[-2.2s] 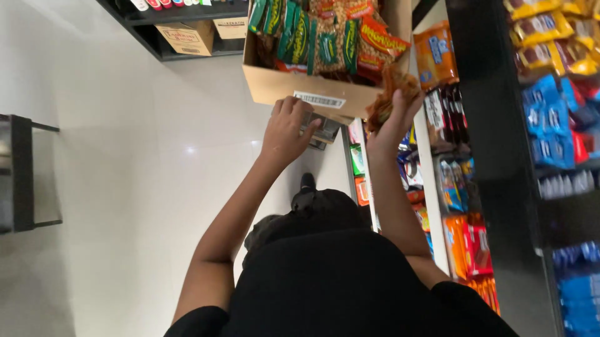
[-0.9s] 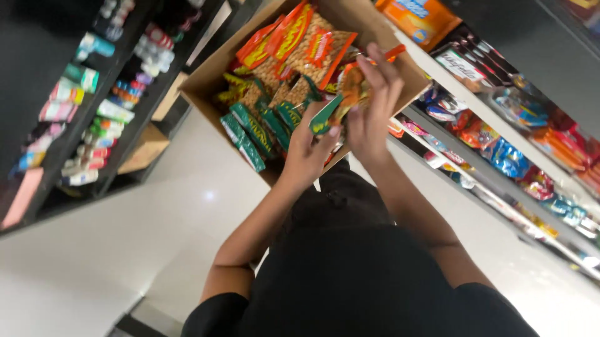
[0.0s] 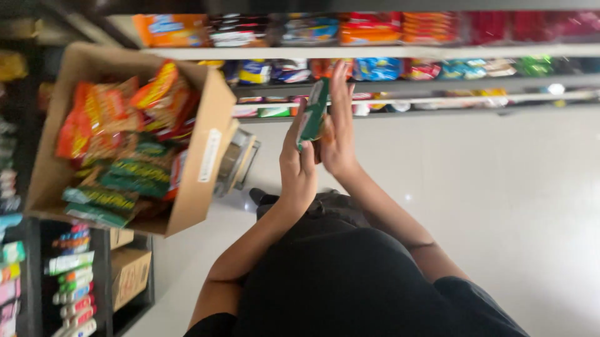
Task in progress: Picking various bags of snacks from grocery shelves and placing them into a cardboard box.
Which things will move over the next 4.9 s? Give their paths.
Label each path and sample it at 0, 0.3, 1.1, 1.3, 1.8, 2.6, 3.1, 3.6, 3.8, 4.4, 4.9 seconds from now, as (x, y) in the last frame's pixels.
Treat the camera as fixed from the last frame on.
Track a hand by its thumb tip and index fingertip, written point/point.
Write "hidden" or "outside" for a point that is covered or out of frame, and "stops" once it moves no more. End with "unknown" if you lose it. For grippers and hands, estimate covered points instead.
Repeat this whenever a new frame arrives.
orange cleaning cloth: (323, 131) (409, 133) (582, 186) outside outside outside outside outside outside outside outside
green Nagaraya nut bag: (313, 114) (443, 98) outside outside outside outside outside outside outside outside outside
left hand: (304, 140)/(302, 106) (417, 130)/(416, 98) (569, 179)/(569, 175) (590, 143)/(587, 138) outside outside outside outside outside outside outside
right hand: (324, 116)/(339, 72) (410, 148)/(424, 118) outside (595, 154)/outside outside outside outside outside outside outside outside

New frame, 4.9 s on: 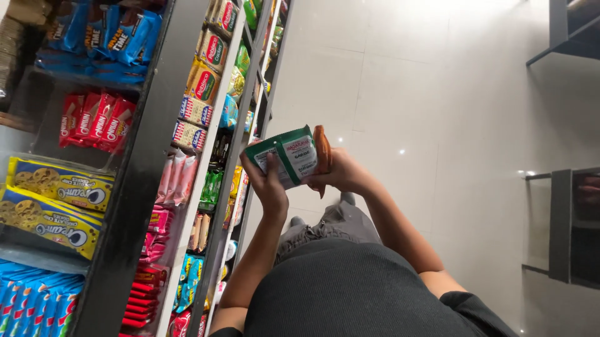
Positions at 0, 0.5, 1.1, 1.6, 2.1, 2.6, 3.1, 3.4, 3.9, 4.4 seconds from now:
orange cleaning cloth: (322, 155) (366, 102) (342, 75) (254, 104) (244, 162) (174, 24) outside outside outside (145, 86)
green Nagaraya nut bag: (284, 157) (313, 145) (349, 116) (236, 177) (216, 198) (40, 208) outside outside outside hidden
left hand: (267, 154)/(257, 143) (294, 124)/(303, 122) (368, 127)/(344, 107) (234, 188)/(208, 180) (208, 210)/(171, 202) (95, 193)/outside outside outside outside (109, 160)/(33, 154)
right hand: (306, 180)/(306, 169) (355, 114)/(351, 104) (334, 79)/(332, 91) (255, 108)/(242, 90) (232, 165)/(199, 120) (178, 47)/(161, 20) (7, 27)/outside (31, 23)/outside outside (148, 95)/(94, 36)

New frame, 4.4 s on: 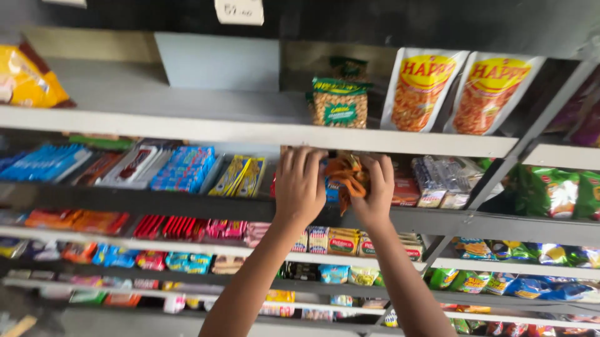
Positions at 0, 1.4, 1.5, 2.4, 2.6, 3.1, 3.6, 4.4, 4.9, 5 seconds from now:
orange cleaning cloth: (347, 178) outside outside outside outside outside outside outside outside outside
left hand: (318, 169)/(317, 150) outside outside outside outside outside outside outside outside outside
right hand: (344, 181)/(355, 159) outside outside outside outside outside outside outside outside outside

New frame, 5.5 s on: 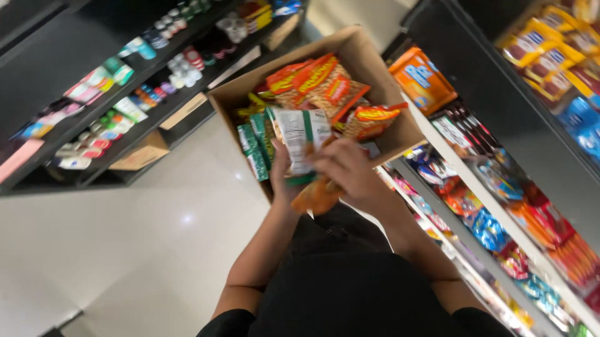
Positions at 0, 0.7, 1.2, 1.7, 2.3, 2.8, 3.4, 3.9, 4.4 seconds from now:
orange cleaning cloth: (319, 192) (441, 228) outside outside outside outside outside outside outside
green Nagaraya nut bag: (302, 140) (405, 220) (412, 330) outside outside outside outside outside outside
left hand: (280, 142)/(297, 114) (408, 227)/(413, 191) (436, 332)/(438, 323) outside outside outside outside outside outside
right hand: (323, 178)/(318, 157) (432, 224)/(440, 200) outside outside outside outside outside outside outside

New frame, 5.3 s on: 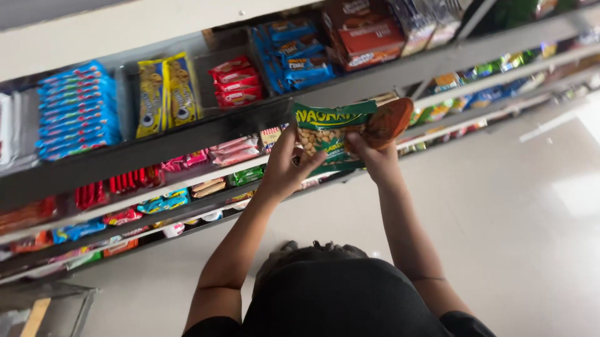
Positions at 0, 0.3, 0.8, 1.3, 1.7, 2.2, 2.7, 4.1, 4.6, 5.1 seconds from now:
orange cleaning cloth: (386, 124) (400, 80) (288, 45) (275, 10) (265, 8) (269, 16) (270, 161) outside outside outside
green Nagaraya nut bag: (332, 136) (295, 95) outside outside outside outside outside hidden hidden hidden
left hand: (319, 149)/(312, 120) (290, 117)/(269, 100) outside outside outside outside (234, 167)/(227, 159) outside outside outside
right hand: (351, 139)/(355, 122) (365, 80)/(367, 76) (316, 48)/outside (307, 24)/outside (296, 22)/outside (294, 33)/outside (256, 150)/(261, 134) outside outside outside

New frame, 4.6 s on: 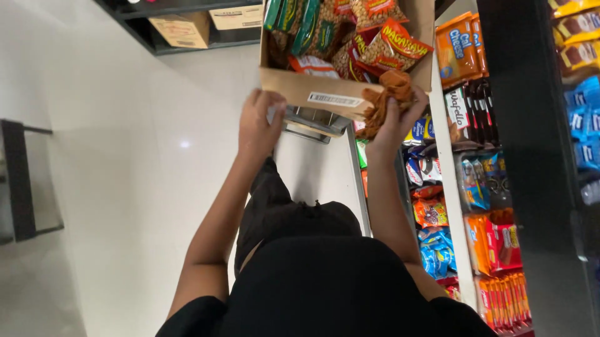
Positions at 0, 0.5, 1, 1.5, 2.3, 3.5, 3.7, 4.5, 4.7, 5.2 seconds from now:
orange cleaning cloth: (386, 101) (349, 38) (370, 53) (343, 52) (322, 40) (459, 199) (428, 239) outside outside outside
green Nagaraya nut bag: (292, 13) outside outside (304, 5) (310, 4) (399, 211) (402, 227) outside outside outside
green Nagaraya nut bag: (317, 30) (330, 32) (354, 22) (329, 38) (353, 86) (353, 86) (353, 86) hidden hidden hidden
left hand: (284, 106)/(281, 102) (327, 10)/outside (318, 3)/outside (288, 1)/outside (295, 34)/(303, 10) (395, 210)/(416, 194) (401, 239)/(423, 221) outside outside outside
right hand: (390, 98)/(402, 88) (338, 34)/(353, 38) (359, 32)/(362, 21) (339, 38)/(345, 36) (320, 36)/outside (454, 210)/(483, 196) (408, 250)/(435, 229) outside outside outside

